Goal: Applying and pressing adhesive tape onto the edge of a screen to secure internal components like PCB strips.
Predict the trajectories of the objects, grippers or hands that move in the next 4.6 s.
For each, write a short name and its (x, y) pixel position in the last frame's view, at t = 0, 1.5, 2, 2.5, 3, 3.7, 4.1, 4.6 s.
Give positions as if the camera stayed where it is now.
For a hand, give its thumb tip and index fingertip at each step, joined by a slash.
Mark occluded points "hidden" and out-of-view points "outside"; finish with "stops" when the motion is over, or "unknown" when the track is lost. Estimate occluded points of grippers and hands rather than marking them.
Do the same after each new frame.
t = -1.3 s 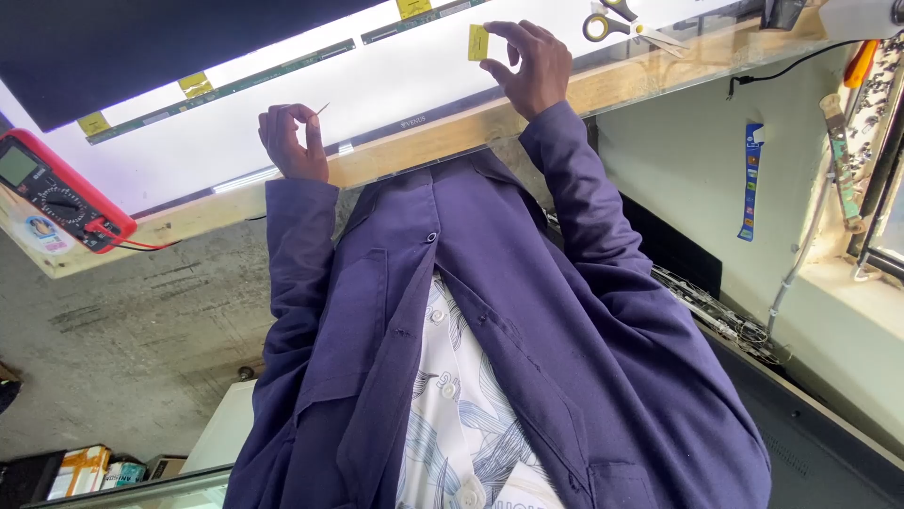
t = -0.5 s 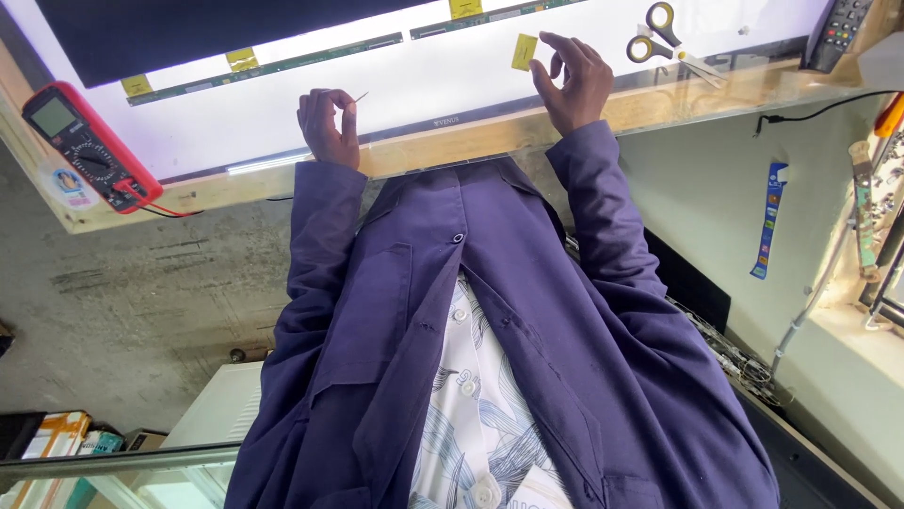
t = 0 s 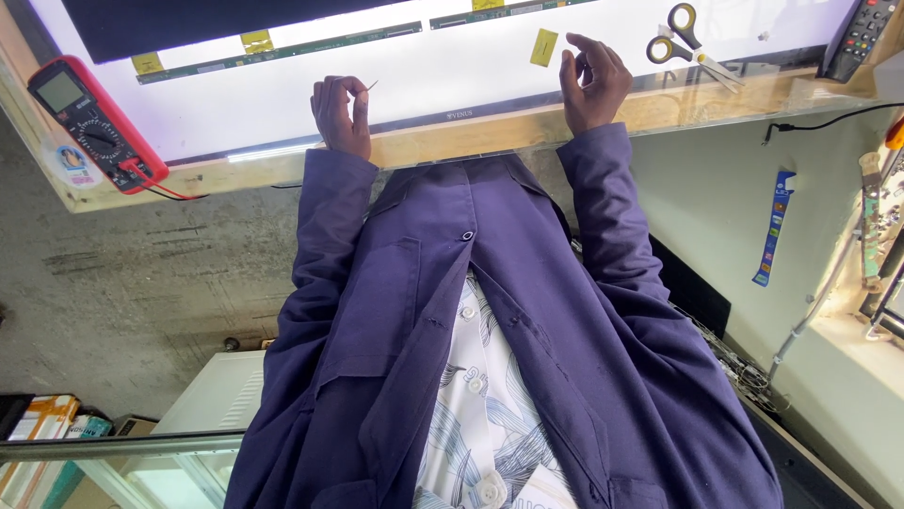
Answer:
right hand: (566, 49)/(565, 39) (561, 50)/(559, 40) (561, 49)/(560, 42) (560, 49)/(558, 41) (560, 50)/(558, 40) (557, 51)/(556, 41) (558, 51)/(557, 42) (544, 133)/(536, 140)

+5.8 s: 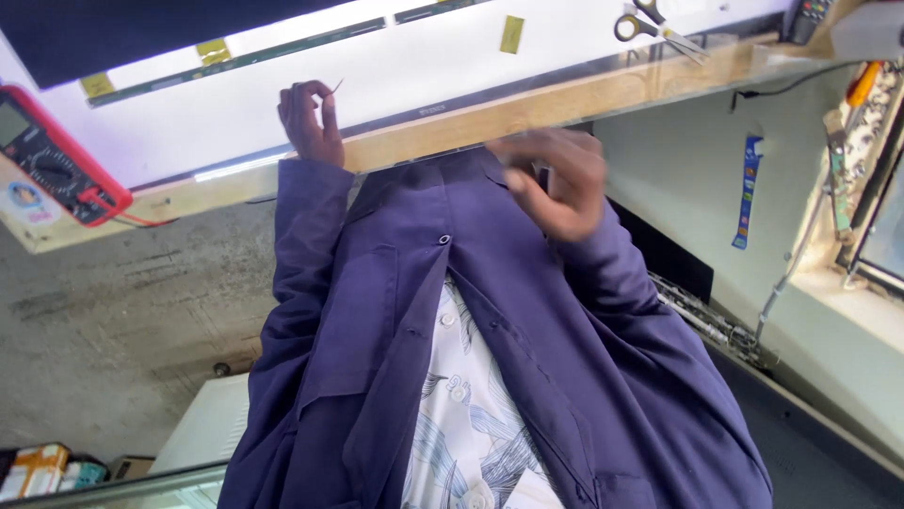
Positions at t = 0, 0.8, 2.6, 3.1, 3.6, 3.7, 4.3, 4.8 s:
left hand: (324, 94)/(329, 99) (482, 116)/(482, 89) (455, 78)/(457, 71) (454, 75)/(457, 72) (452, 72)/(455, 69) (441, 73)/(445, 70) (327, 76)/(300, 37) (319, 61)/(304, 35)
right hand: (504, 172)/(492, 152) (623, 74)/(621, 71) outside unknown

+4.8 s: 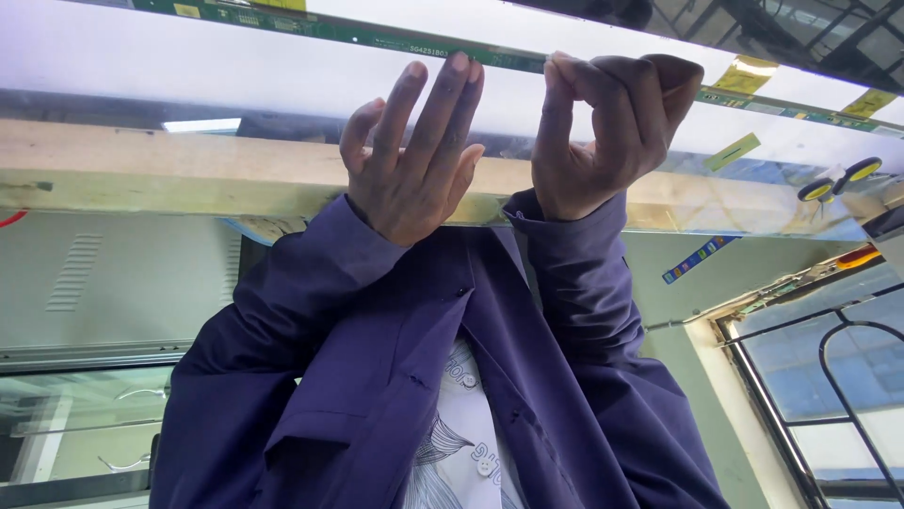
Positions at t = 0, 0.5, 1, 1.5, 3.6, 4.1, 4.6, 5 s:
left hand: (482, 141)/(476, 74) (480, 130)/(477, 63) (478, 129)/(479, 63) (477, 126)/(475, 61) (582, 189)/(605, 134) (554, 180)/(591, 133) (488, 141)/(489, 77) (482, 127)/(484, 69)
right hand: (565, 49)/(557, 71) (515, 24)/(512, 45) (529, 17)/(522, 46) (522, 13)/(512, 40) unknown

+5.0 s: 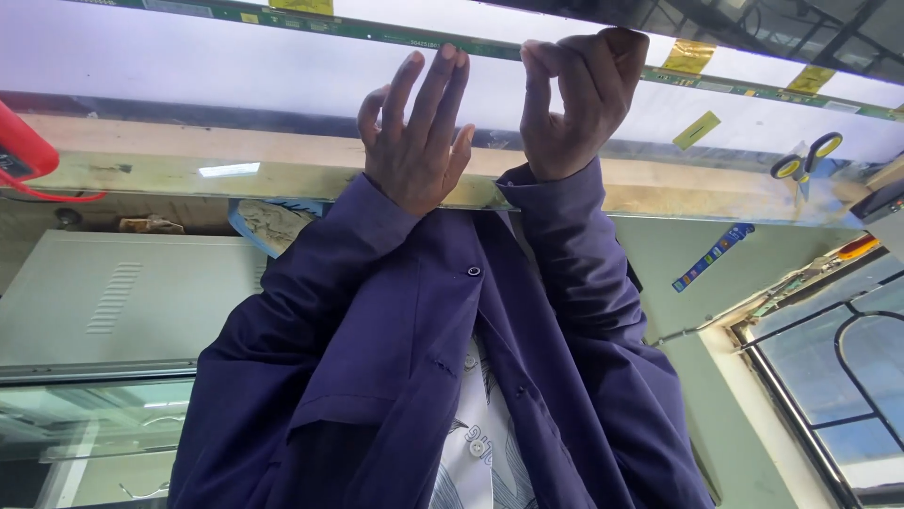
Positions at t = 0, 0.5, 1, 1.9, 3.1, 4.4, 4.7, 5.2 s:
left hand: (467, 117)/(461, 64) (464, 115)/(461, 60) (456, 114)/(457, 61) (457, 117)/(460, 63) (459, 118)/(457, 64) (579, 202)/(592, 163) (636, 251)/(636, 217) (625, 246)/(624, 222)
right hand: (535, 37)/(528, 58) (488, 24)/(492, 45) (472, 22)/(477, 45) (517, 31)/(514, 55) (472, 24)/(484, 50) outside outside outside

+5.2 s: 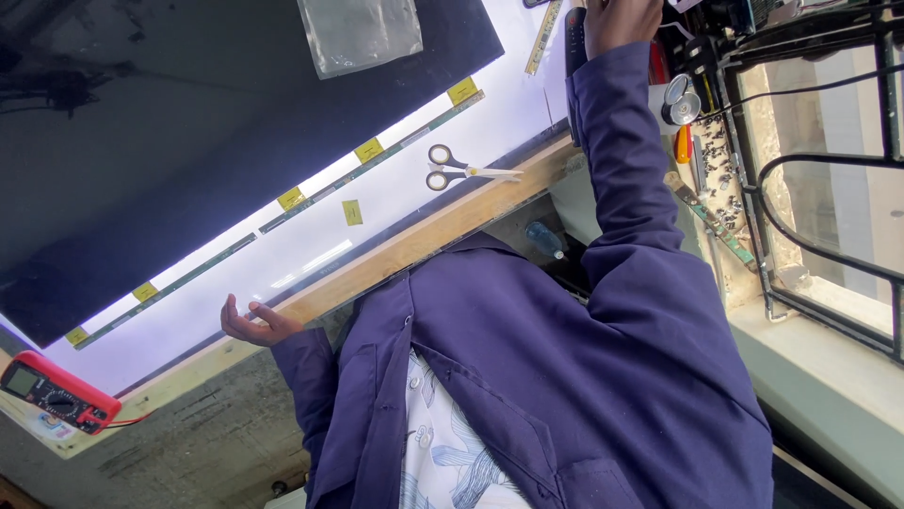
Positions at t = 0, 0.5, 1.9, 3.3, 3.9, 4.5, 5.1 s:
short green circuit board piece: hidden outside (155, 418) (228, 240) (233, 235) (226, 240) (226, 239)
left hand: (247, 306)/(230, 297) (244, 301)/(228, 295) (128, 440)/(124, 434) (235, 290)/(223, 260) (235, 272)/(223, 260) stops
right hand: (607, 4)/(613, 2) outside (171, 421)/(207, 405) (238, 235)/(222, 250) (243, 232)/(227, 244) (239, 237)/(220, 250) (236, 236)/(221, 249)

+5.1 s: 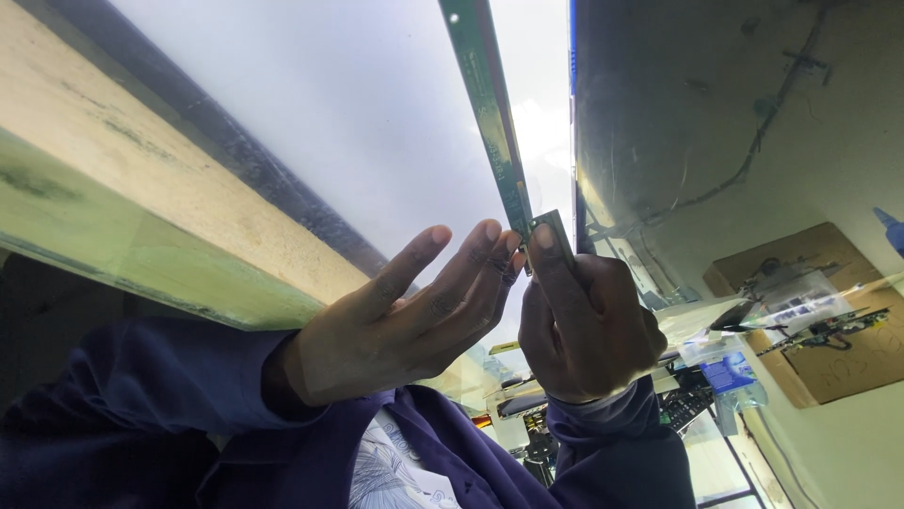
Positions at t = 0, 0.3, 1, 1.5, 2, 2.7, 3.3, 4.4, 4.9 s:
short green circuit board piece: (554, 230) (554, 234) (553, 229) (552, 226) (549, 226) (549, 213) (552, 220) (546, 203) (543, 196)
right hand: (550, 254)/(547, 247) (552, 259)/(546, 252) (554, 249)/(545, 244) (549, 251)/(543, 243) (545, 248)/(542, 242) (550, 240)/(537, 233) (544, 242)/(543, 234) (544, 227)/(538, 215) (538, 224)/(534, 212)

